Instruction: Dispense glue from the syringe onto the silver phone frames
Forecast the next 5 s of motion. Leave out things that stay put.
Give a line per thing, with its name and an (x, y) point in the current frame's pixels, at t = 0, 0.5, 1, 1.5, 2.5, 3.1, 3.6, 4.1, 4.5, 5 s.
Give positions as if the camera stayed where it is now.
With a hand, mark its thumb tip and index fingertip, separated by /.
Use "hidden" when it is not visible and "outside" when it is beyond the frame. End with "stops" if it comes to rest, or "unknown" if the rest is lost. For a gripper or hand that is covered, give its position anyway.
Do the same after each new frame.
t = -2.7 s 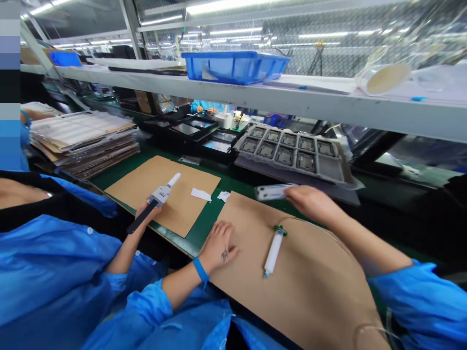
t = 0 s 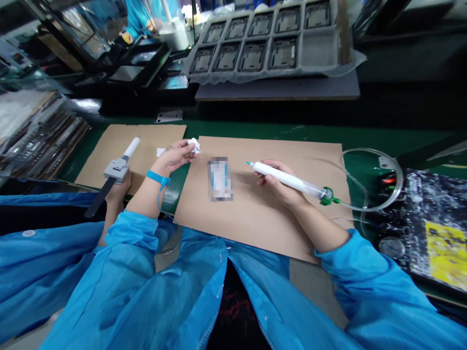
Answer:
white glue syringe with green cap: (292, 182) (281, 197) (278, 197) (276, 203) (278, 181) (271, 185) (263, 190) (297, 165) (298, 168) (297, 172)
silver phone frame: (220, 179) (220, 179) (220, 179) (220, 179) (220, 179) (220, 169) (218, 165) (227, 173) (232, 182) (233, 185)
crumpled white tissue: (194, 146) (225, 182) (227, 183) (227, 187) (183, 147) stops
left hand: (196, 143)/(198, 146) (228, 181)/(227, 181) (226, 181)/(228, 183) (231, 185)/(229, 186) (211, 171)/(210, 150) (238, 166)/(236, 145) (223, 157)/(224, 127) (237, 173)/(238, 153) (241, 181)/(239, 160) (244, 182)/(238, 174)
right hand: (263, 176)/(261, 163) (254, 199)/(250, 182) (248, 199)/(247, 183) (246, 202)/(245, 187) (259, 175)/(261, 160) (256, 182)/(263, 163) (252, 198)/(258, 173) (266, 159)/(275, 146) (266, 157)/(270, 156) (250, 173)/(257, 172)

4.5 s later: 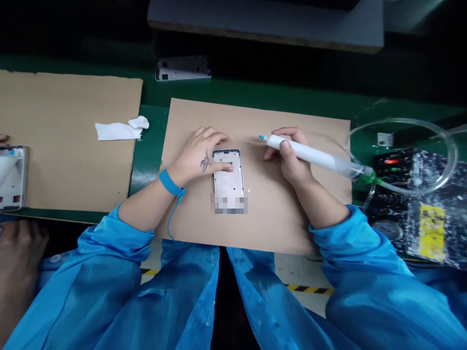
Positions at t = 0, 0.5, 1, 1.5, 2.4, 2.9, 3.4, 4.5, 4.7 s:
white glue syringe with green cap: (317, 157) (315, 162) (305, 167) (343, 227) (326, 204) (313, 187) (294, 152) (296, 173) (295, 173)
silver phone frame: (228, 181) (232, 186) (232, 185) (233, 192) (250, 205) (219, 208) (223, 197) (227, 188) (227, 188)
left hand: (237, 174)/(228, 143) (243, 178)/(230, 163) (244, 172)/(231, 162) (245, 172)/(238, 146) (255, 160)/(246, 153) (225, 183)/(223, 171) (237, 181)/(233, 167) (238, 171)/(231, 161) (238, 171)/(231, 161)
right hand: (277, 142)/(272, 138) (252, 165)/(256, 161) (248, 164)/(253, 160) (294, 190)/(305, 194) unknown

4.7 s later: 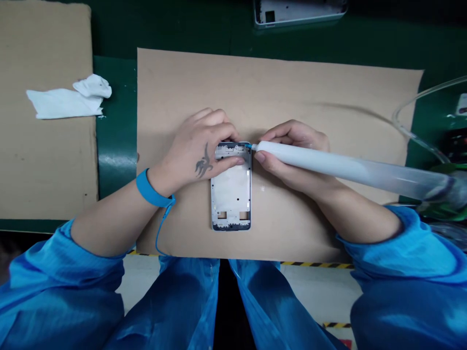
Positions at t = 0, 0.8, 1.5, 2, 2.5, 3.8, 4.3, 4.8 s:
white glue syringe with green cap: (354, 170) (386, 148) (326, 46) (334, 40) (355, 95) (374, 148) (343, 161) (342, 158)
silver phone frame: (231, 186) (229, 185) (233, 199) (220, 231) (197, 198) stops
silver phone frame: (300, 11) (300, 11) (308, 27) outside (256, 144) (240, 199) (240, 195) (240, 195)
left hand: (247, 160)/(235, 146) (245, 161)/(234, 140) (217, 217)/(235, 168) (229, 209)/(236, 168) (235, 176)/(211, 147) (250, 184)/(234, 151) (244, 174)/(234, 152) (243, 172)/(235, 152)
right hand: (249, 158)/(261, 147) (311, 109)/(302, 90) (298, 55)/(303, 2) (293, 53)/outside (289, 85)/(291, 71) (253, 157)/(265, 147) (239, 162)/(253, 147) (242, 157)/(251, 148)

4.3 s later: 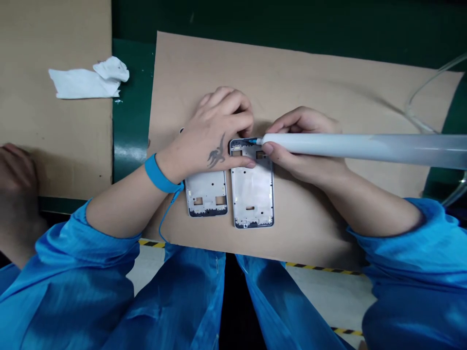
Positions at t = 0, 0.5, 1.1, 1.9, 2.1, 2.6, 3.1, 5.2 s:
white glue syringe with green cap: (369, 147) (368, 144) (355, 143) (353, 141) (354, 139) (350, 138) (357, 136) (384, 183)
left hand: (255, 164)/(246, 141) (255, 161)/(247, 141) (255, 166)/(245, 140) (257, 167)/(245, 141) (257, 166)/(247, 142) (259, 167)/(247, 144) (262, 171)/(248, 144) (237, 126)/(231, 112)
right hand: (252, 149)/(267, 135) (255, 144)/(265, 136) (252, 149)/(270, 141) (251, 155)/(272, 144) (251, 154)/(272, 143) (254, 151)/(278, 141) (259, 147)/(277, 138) (281, 178)/(268, 140)

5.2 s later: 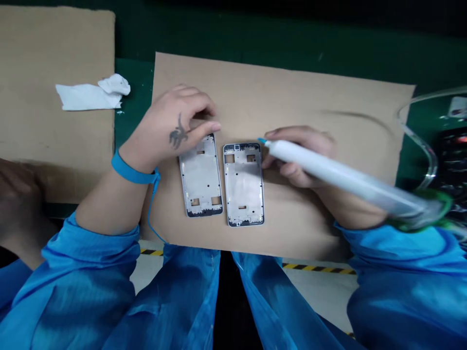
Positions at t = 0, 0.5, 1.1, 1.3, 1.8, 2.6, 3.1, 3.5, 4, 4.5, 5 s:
white glue syringe with green cap: (350, 180) (357, 62) (357, 48) (356, 119) (352, 146) (341, 150) (345, 149) stops
silver phone frame: (201, 175) (206, 174) (206, 174) (211, 167) (230, 185) stops
silver phone frame: (244, 184) (291, 64) (317, 32) (443, 37) stops
left hand: (229, 134)/(223, 121) (227, 165)/(225, 131) (229, 160)/(222, 131) (228, 156)/(225, 121) (245, 173)/(227, 147) stops
right hand: (268, 179)/(257, 145) (307, 50)/(326, 22) (331, 18)/(364, 8) (299, 90)/(305, 66) (245, 154)/(261, 140) (238, 153)/(254, 143) (238, 155)/(255, 145) (239, 155)/(255, 146) (240, 155)/(257, 145) (242, 152)/(258, 145) (237, 155)/(255, 144)

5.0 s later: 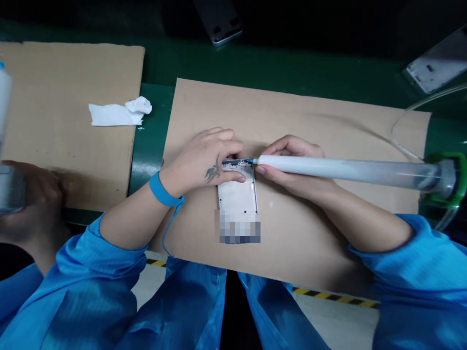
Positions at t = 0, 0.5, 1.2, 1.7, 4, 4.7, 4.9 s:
white glue syringe with green cap: (354, 170) (356, 167) (312, 217) (290, 189) (343, 200) (318, 207) (319, 202)
silver phone frame: (239, 201) (238, 201) (234, 199) (243, 159) (268, 162) (262, 167) (270, 167)
silver phone frame: (219, 20) (219, 20) (219, 20) (219, 20) (196, 169) (179, 193) (184, 178)
left hand: (254, 185)/(234, 164) (254, 185)/(234, 165) (218, 119)/(215, 109) (220, 130)/(219, 107) (208, 147)/(223, 98) (216, 178)/(213, 99) (203, 165)/(196, 108)
right hand: (247, 172)/(264, 161) (250, 167)/(267, 161) (257, 194)/(253, 170) (256, 166)/(249, 145) (291, 184)/(305, 148) (288, 191)/(283, 166) (281, 182)/(295, 155)

